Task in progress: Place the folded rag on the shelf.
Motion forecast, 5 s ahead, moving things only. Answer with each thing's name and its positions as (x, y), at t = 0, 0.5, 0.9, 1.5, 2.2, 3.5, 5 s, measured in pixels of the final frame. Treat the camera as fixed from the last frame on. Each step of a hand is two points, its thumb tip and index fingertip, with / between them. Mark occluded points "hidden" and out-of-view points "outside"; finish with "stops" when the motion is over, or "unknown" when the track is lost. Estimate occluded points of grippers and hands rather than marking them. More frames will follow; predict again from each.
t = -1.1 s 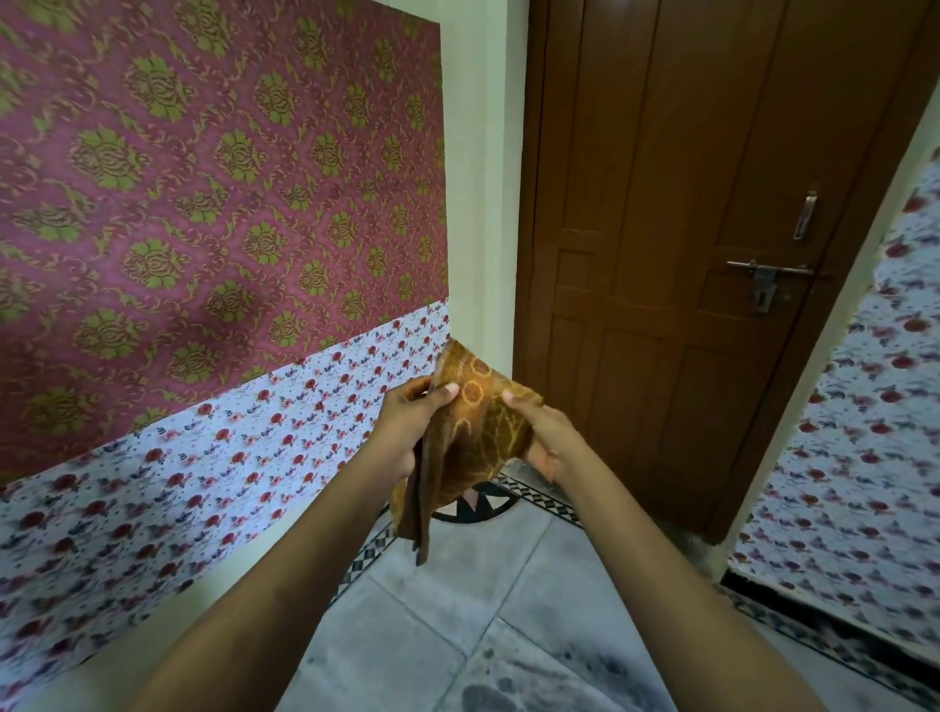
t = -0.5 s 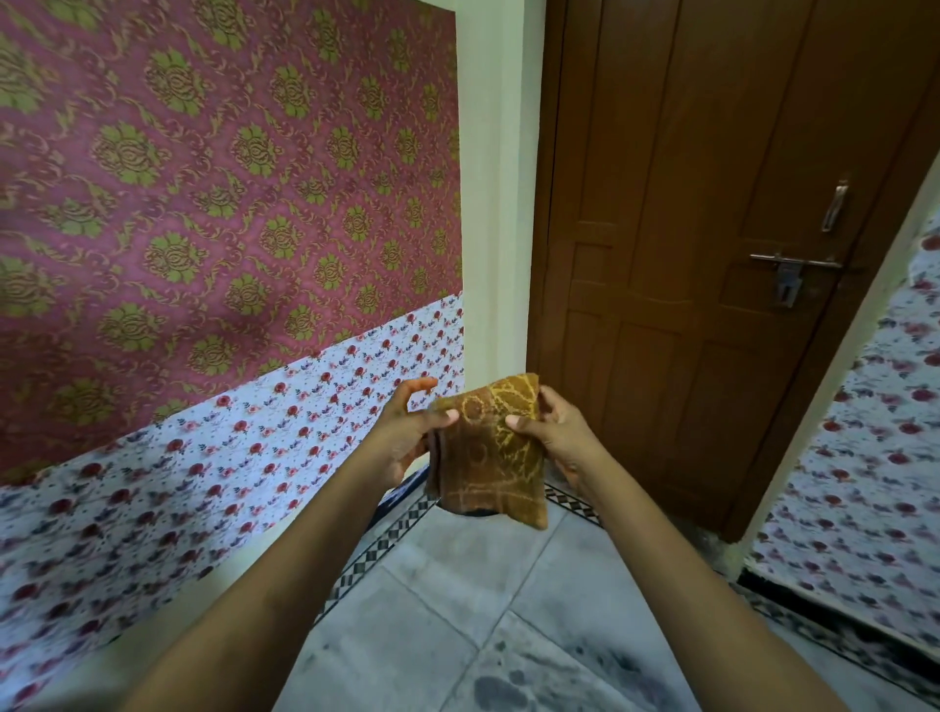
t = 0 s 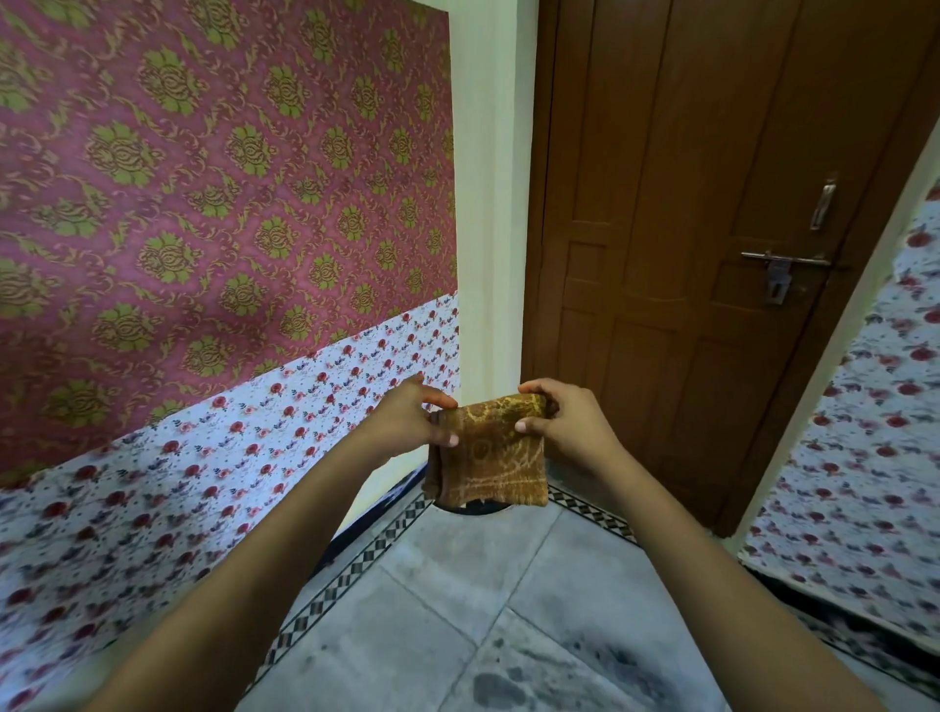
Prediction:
brown and yellow patterned rag: (491, 452) (481, 437) (499, 450) (474, 497) (643, 600) outside outside
left hand: (458, 440)/(456, 406) (447, 384)/(446, 392) (476, 427)/(477, 430) (455, 476)/(445, 469) (624, 568)/(613, 557) outside outside
right hand: (516, 423)/(517, 387) (524, 386)/(519, 393) (530, 397)/(519, 417) (495, 471)/(504, 458) (683, 586)/(681, 581) outside outside

